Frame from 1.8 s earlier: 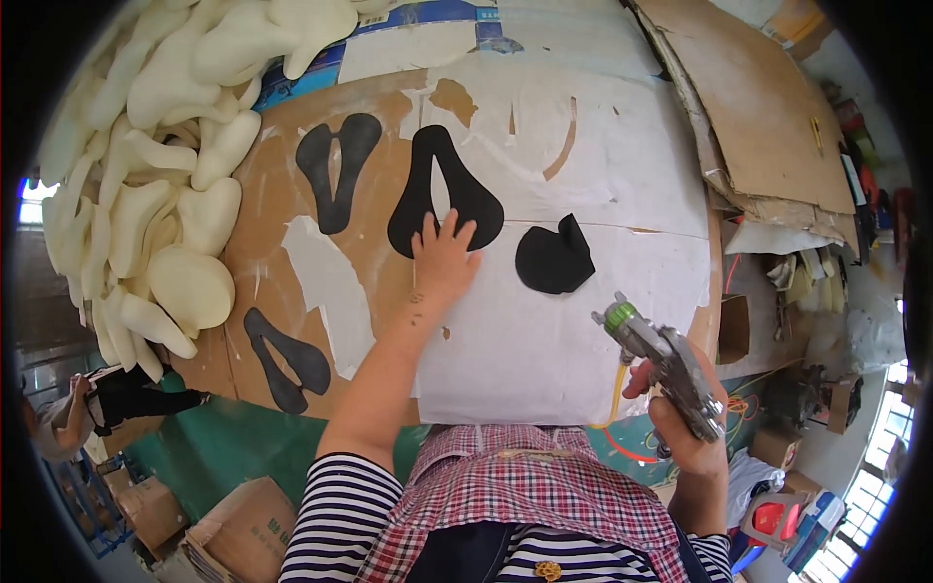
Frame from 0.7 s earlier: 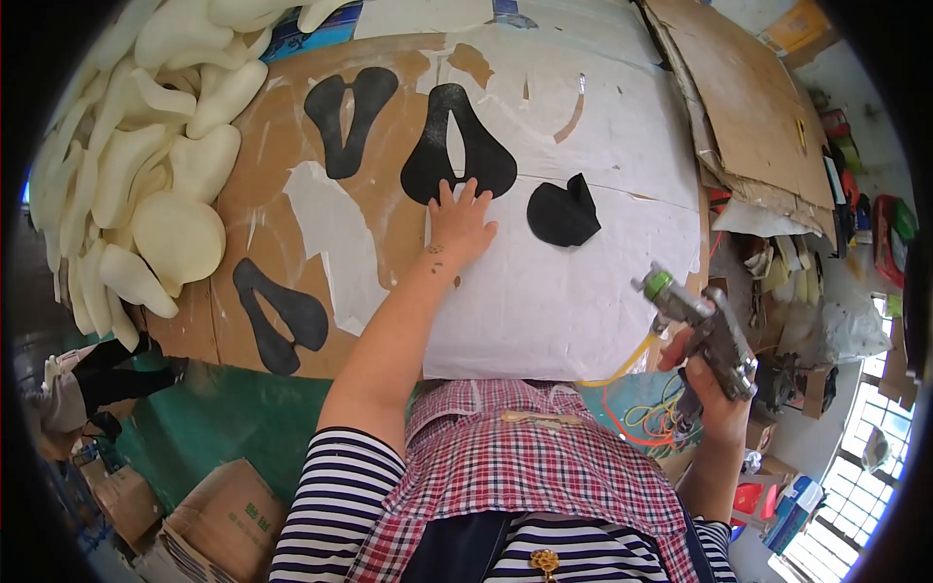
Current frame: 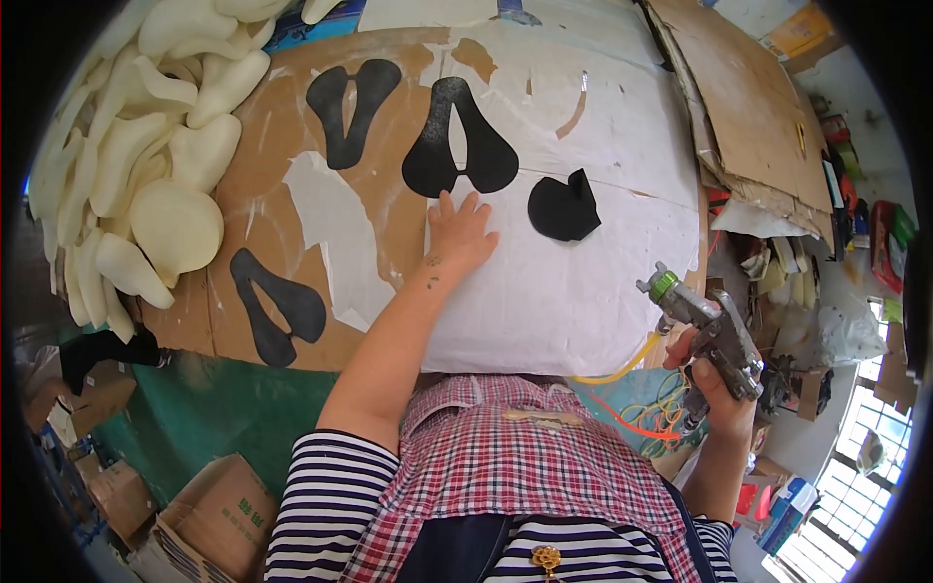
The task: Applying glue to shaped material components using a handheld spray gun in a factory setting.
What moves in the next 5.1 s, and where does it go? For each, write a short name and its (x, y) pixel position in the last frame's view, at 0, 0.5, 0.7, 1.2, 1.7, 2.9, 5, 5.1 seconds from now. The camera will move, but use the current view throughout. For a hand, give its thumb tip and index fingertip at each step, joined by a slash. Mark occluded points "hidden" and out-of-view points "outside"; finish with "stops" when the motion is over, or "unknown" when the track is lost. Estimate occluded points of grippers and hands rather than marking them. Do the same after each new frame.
metal spray gun with green nozzle: (706, 324) (680, 326) (699, 297) (714, 292) (716, 309) (731, 299) (680, 344) (690, 346)
left hand: (490, 237)/(483, 209) (410, 277)/(409, 274) (392, 263)/(393, 261) (434, 204)/(441, 196) (452, 198)/(456, 189) (449, 207)/(454, 197) (377, 401)/(374, 399) (377, 395)/(376, 393)
right hand: (701, 361)/(703, 303) (681, 365)/(676, 302) (689, 345)/(683, 284) (706, 332)/(702, 278) (714, 339)/(709, 288) (726, 332)/(722, 281) (670, 389)/(671, 322) (677, 391)/(681, 327)

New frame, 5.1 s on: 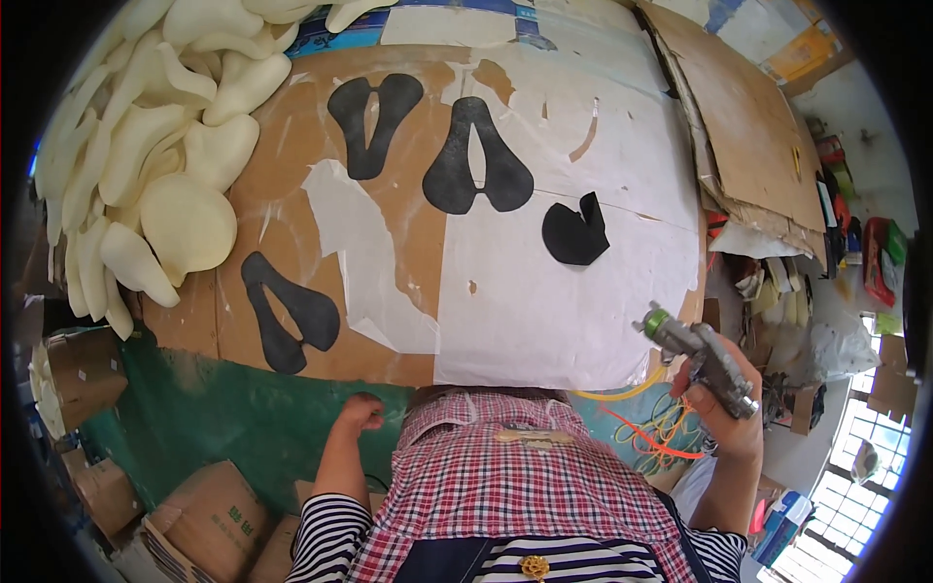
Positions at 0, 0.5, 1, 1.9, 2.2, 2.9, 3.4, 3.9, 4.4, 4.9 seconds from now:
metal spray gun with green nozzle: (700, 354) (706, 350) (717, 351) (737, 311) (721, 321) (685, 391) (713, 405) (737, 353) (720, 281) (647, 268)
black saddle-shaped fabric piece: (574, 232) (574, 232) (574, 232) (574, 232) (574, 232) (574, 232) (574, 232) (574, 232) (581, 235) (611, 279)
left hand: (381, 407)/(380, 405) (386, 406)/(385, 398) (390, 399)/(390, 393) (392, 398)/(392, 391) (390, 403)/(390, 398) (378, 403)/(377, 396) (368, 407)/(368, 399) (417, 384)/(416, 385) (576, 201)/(565, 198) (595, 289)/(601, 277)
right hand: (689, 395)/(691, 338) (707, 381)/(710, 327) (709, 389)/(711, 336) (729, 345)/(729, 297) (711, 362)/(714, 303) (676, 431)/(686, 373) (685, 448)/(706, 390) (732, 385)/(734, 332) (710, 292)/(714, 272) (646, 281)/(654, 239)

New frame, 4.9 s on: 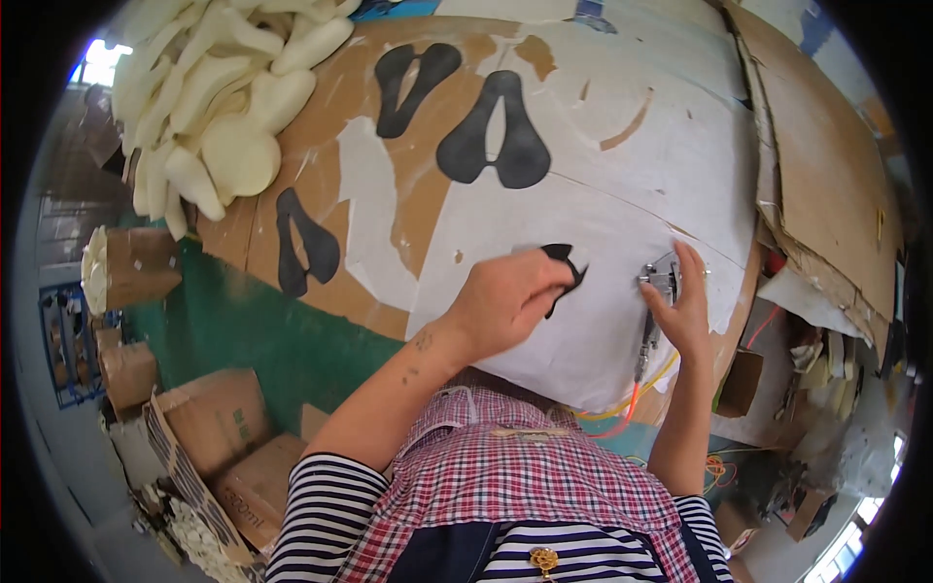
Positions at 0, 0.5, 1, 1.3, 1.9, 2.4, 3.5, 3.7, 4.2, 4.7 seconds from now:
metal spray gun with green nozzle: (659, 284) (657, 283) (657, 283) (669, 284) (550, 457) (587, 428) (592, 452) (612, 433) (577, 455) (576, 426)
black saddle-shaped fabric piece: (561, 274) (427, 389) (414, 248) (416, 233) (409, 246) stops
left hand: (548, 282)/(556, 271) (372, 367)/(372, 359) (370, 198)/(361, 184) (436, 269)/(421, 239) (478, 301)/(463, 270) (479, 302)/(465, 269) (483, 312)/(470, 279) (484, 311)/(470, 279) (481, 367)/(477, 347) (413, 319)/(415, 310)
right hand: (649, 298)/(673, 252) (500, 392)/(498, 386) (551, 256)/(560, 229) (656, 313)/(685, 286) (570, 479)/(575, 407) (594, 456)/(609, 382) (606, 474)/(610, 401) (619, 464)/(636, 383) (601, 478)/(592, 406) (588, 465)/(605, 372)

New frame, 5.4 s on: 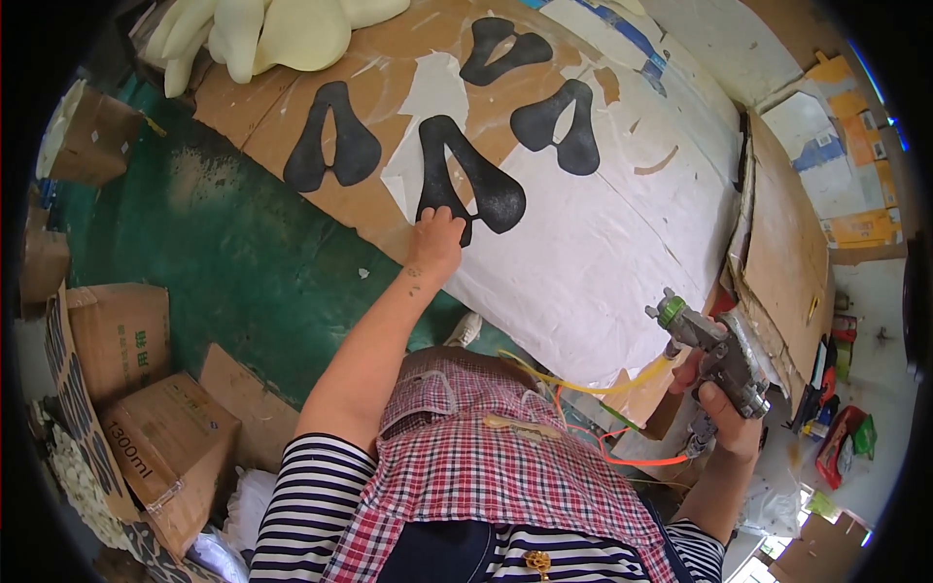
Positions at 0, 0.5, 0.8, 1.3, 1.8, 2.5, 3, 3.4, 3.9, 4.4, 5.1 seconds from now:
metal spray gun with green nozzle: (711, 347) (690, 341) (690, 338) (709, 365) (723, 352) (717, 358) (709, 330) (701, 325) (694, 360) (685, 379) (656, 430)
left hand: (453, 236)/(457, 232) (372, 322)/(376, 317) (375, 267)/(379, 262) (455, 235)/(461, 224) (457, 234)/(460, 227) (442, 259)/(445, 249) (368, 346)/(360, 347) (363, 353)/(356, 353) stops
right hand: (701, 392)/(702, 327) (672, 395)/(672, 329) (682, 386)/(677, 320) (698, 400)/(704, 342) (712, 388)/(720, 335) (711, 391)/(714, 334) (701, 375)/(703, 319) (690, 370)/(693, 312) (681, 393)/(690, 331) (666, 424)/(678, 360) (645, 468)/(659, 407)

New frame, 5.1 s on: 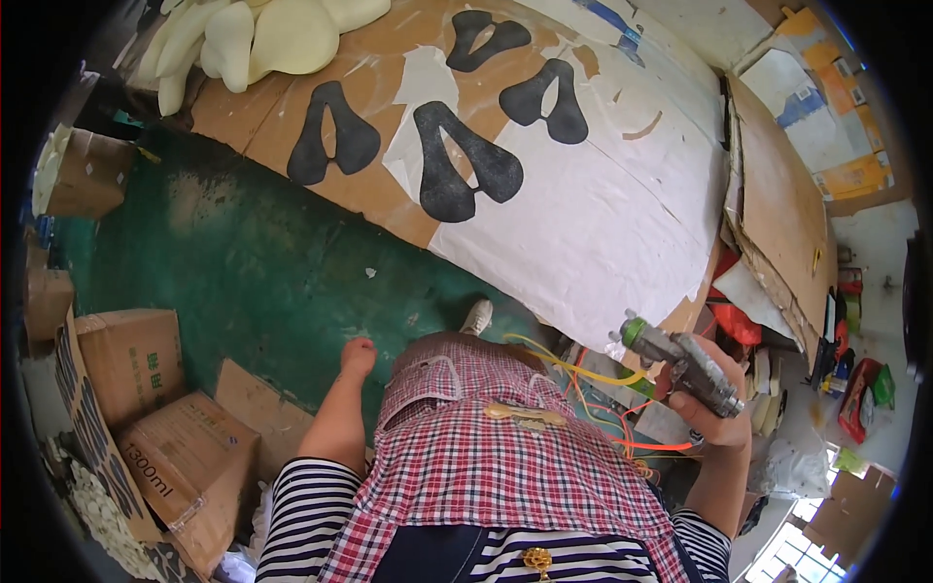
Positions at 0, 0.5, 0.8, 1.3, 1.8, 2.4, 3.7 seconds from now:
metal spray gun with green nozzle: (681, 360) (718, 341) (710, 360) (724, 337) (707, 311) (690, 335) (720, 304)
left hand: (373, 352)/(371, 345) (376, 348)/(373, 342) (380, 343)/(377, 337) (381, 341)/(378, 335) (377, 347)/(375, 342) (375, 345)/(373, 341) (369, 332)/(368, 325)
right hand: (677, 401)/(679, 336) (700, 387)/(708, 326) (700, 393)/(706, 334) (715, 369)/(722, 314) (698, 351)/(699, 291) (683, 379)/(682, 317) (720, 337)/(719, 288)

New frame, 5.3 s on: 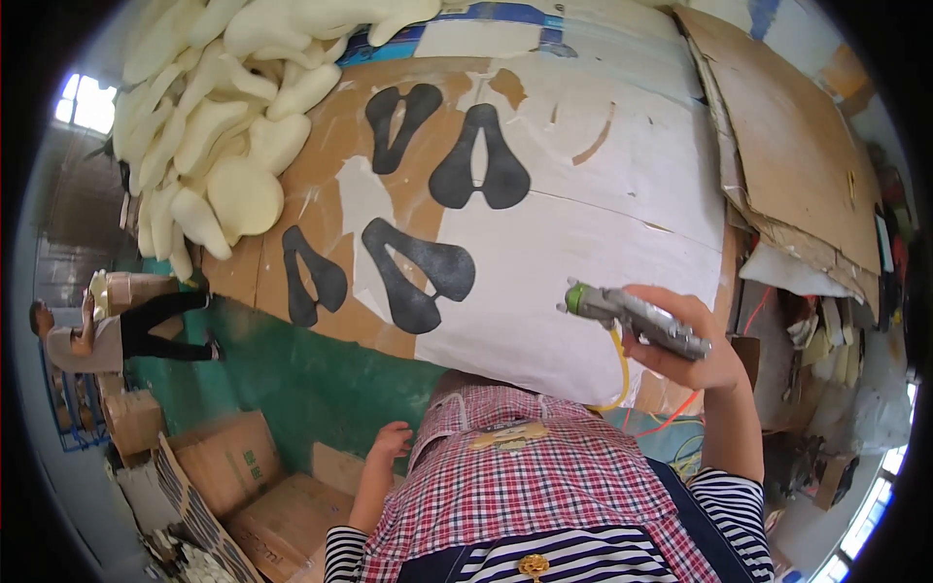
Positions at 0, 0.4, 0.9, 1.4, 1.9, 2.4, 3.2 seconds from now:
metal spray gun with green nozzle: (636, 316) (689, 240) (667, 263) stops
left hand: (411, 434)/(408, 426) (394, 412)/(391, 403) (384, 403)/(393, 395) (443, 439)/(448, 430) (608, 556)/(611, 551) (692, 558)/(690, 555) (747, 552)/(746, 548)
right hand: (635, 352)/(620, 297) (675, 254)/(704, 225) (466, 547)/(477, 529) outside outside/(595, 578) (683, 568)/(691, 559) (750, 556)/(748, 554)

